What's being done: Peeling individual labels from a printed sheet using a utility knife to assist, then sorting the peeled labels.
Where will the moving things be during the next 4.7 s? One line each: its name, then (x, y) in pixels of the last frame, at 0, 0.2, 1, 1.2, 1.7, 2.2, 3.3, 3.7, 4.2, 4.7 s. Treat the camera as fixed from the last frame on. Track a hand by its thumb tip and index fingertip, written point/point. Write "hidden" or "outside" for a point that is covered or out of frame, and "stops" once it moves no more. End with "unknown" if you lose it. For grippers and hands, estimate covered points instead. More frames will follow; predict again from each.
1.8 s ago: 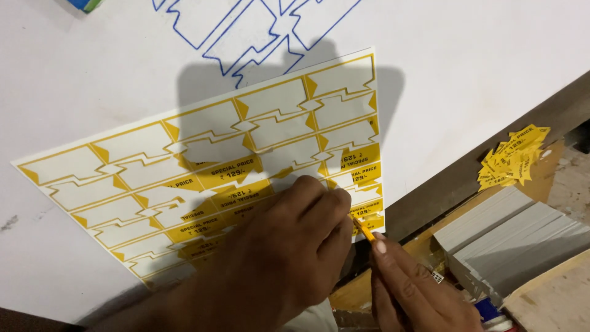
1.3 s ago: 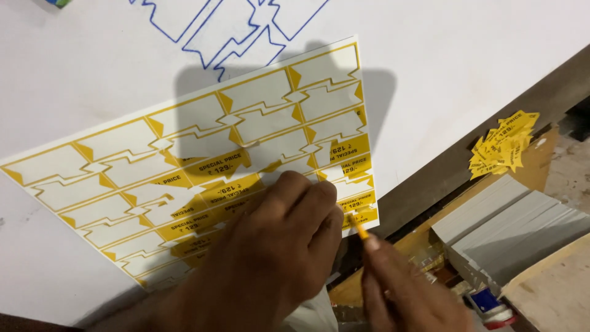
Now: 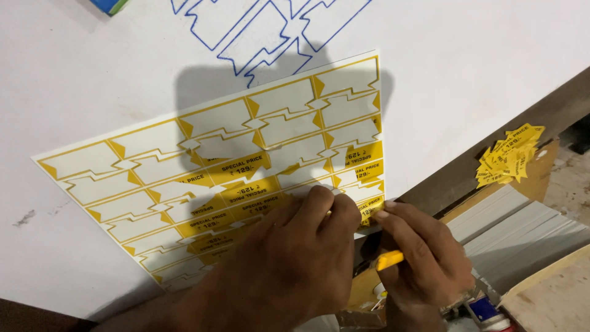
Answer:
yellow and white label sheet: (235, 180) (234, 176) (241, 184) (243, 188) (236, 189) (225, 196) (233, 178) (224, 185) (226, 186) (229, 179)
yellow utility knife: (389, 260) (382, 260) (520, 214) (473, 247) (392, 251) (388, 275) (390, 281) (390, 277) (396, 278) (395, 269)
yellow price label: (371, 208) (367, 204) (505, 165) hidden hidden hidden hidden hidden hidden hidden
left hand: (319, 239)/(315, 227) (326, 252)/(323, 224) (350, 214)/(352, 199) (350, 219)/(354, 205) (336, 283)/(339, 272) (341, 297)/(346, 283) (335, 276)/(346, 260) (340, 279)/(344, 264) (331, 282)/(345, 258) (345, 277)/(354, 254)
right hand: (378, 238)/(390, 209) (377, 232)/(387, 206) (500, 182)/(499, 168) (451, 219)/(457, 214) (361, 248)/(376, 240) (343, 264)/(362, 243) (346, 261)/(383, 241) (348, 257)/(392, 233) (354, 255)/(402, 229) (353, 247)/(402, 221)

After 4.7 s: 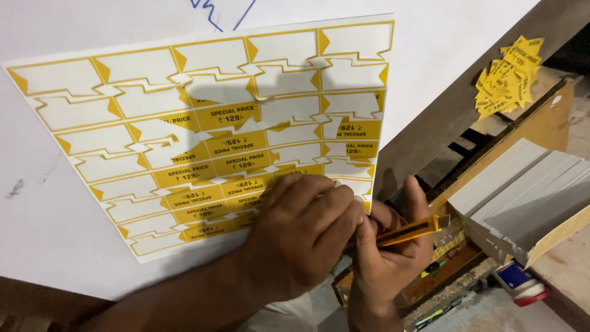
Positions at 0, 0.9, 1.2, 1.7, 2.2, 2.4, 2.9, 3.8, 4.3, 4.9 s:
yellow and white label sheet: (226, 141) (225, 141) (215, 143) (211, 146) (219, 145) (223, 141) (221, 141) (225, 141) (225, 135) (227, 134)
yellow utility knife: (407, 233) (396, 227) (433, 213) (395, 222) (396, 216) (398, 214) (396, 214) (396, 204) (395, 198) (394, 199)
left hand: (351, 230)/(358, 201) (352, 232)/(350, 212) (343, 235)/(351, 206) (347, 226)/(348, 207) (347, 226)/(348, 209) (349, 226)/(347, 213) (347, 226)/(342, 215) (322, 243)/(335, 195) (325, 232)/(328, 204) (323, 237)/(334, 192)
right hand: (361, 214)/(411, 183) (359, 220)/(405, 186) (400, 209)/(433, 183) (397, 219)/(403, 198) (406, 233)/(383, 200) (412, 230)/(381, 199) (415, 226)/(381, 196) (412, 218)/(396, 186) (403, 212)/(384, 184) (402, 208)/(379, 185)

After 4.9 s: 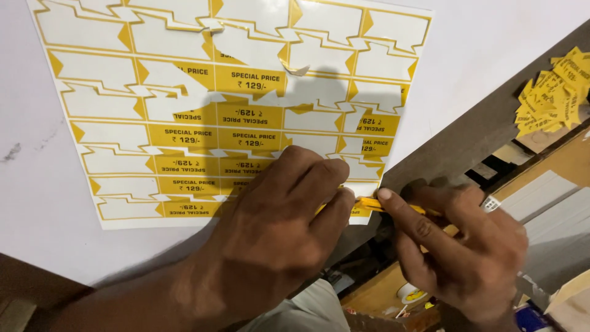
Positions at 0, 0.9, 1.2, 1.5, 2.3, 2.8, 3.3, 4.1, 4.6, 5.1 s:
yellow and white label sheet: (235, 114) (227, 113) (228, 114) (229, 117) (225, 114) (222, 116) (245, 142) (236, 132) (231, 134) (226, 133)
yellow utility knife: (401, 207) (395, 192) (395, 192) (396, 192) (381, 224) (425, 232) (407, 267) (410, 272) (422, 270) (407, 229)
left hand: (324, 237)/(341, 189) (317, 229)/(320, 200) (316, 219)/(316, 194) (319, 228)/(323, 205) (317, 231)/(316, 219) (312, 240)/(301, 231) (323, 255)/(326, 233) (328, 251)/(325, 232) (324, 244)/(336, 215) (335, 228)/(352, 194)
right hand: (408, 218)/(387, 190) (404, 207)/(375, 177) (403, 207)/(376, 182) (404, 208)/(379, 187) (356, 232)/(363, 196) (372, 237)/(395, 191) (356, 246)/(366, 241) (358, 238)/(400, 211) (374, 242)/(410, 214) (412, 240)/(422, 219)

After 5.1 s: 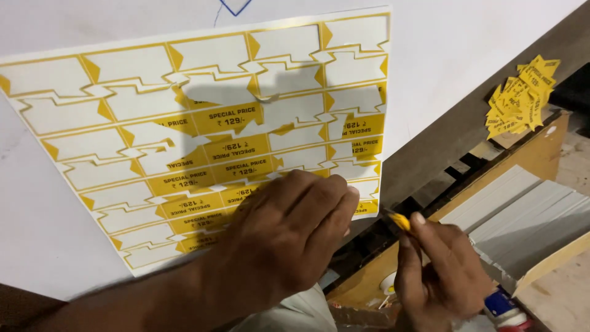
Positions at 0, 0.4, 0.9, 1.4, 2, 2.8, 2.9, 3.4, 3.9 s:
yellow utility knife: (406, 225) (408, 204) (403, 205) (378, 228) (377, 224) (391, 223) (393, 223) (408, 198) (419, 188)
left hand: (337, 234)/(351, 201) (346, 228)/(348, 189) (332, 225)/(345, 196) (333, 221)/(344, 193) (333, 219)/(345, 190) (333, 225)/(349, 189) stops
right hand: (411, 235)/(420, 215) (423, 227)/(405, 192) (428, 224)/(407, 188) (398, 246)/(394, 226) (397, 246)/(386, 223) (409, 252)/(403, 223) (417, 245)/(408, 217) (452, 261)/(427, 198) (471, 226)/(432, 178)

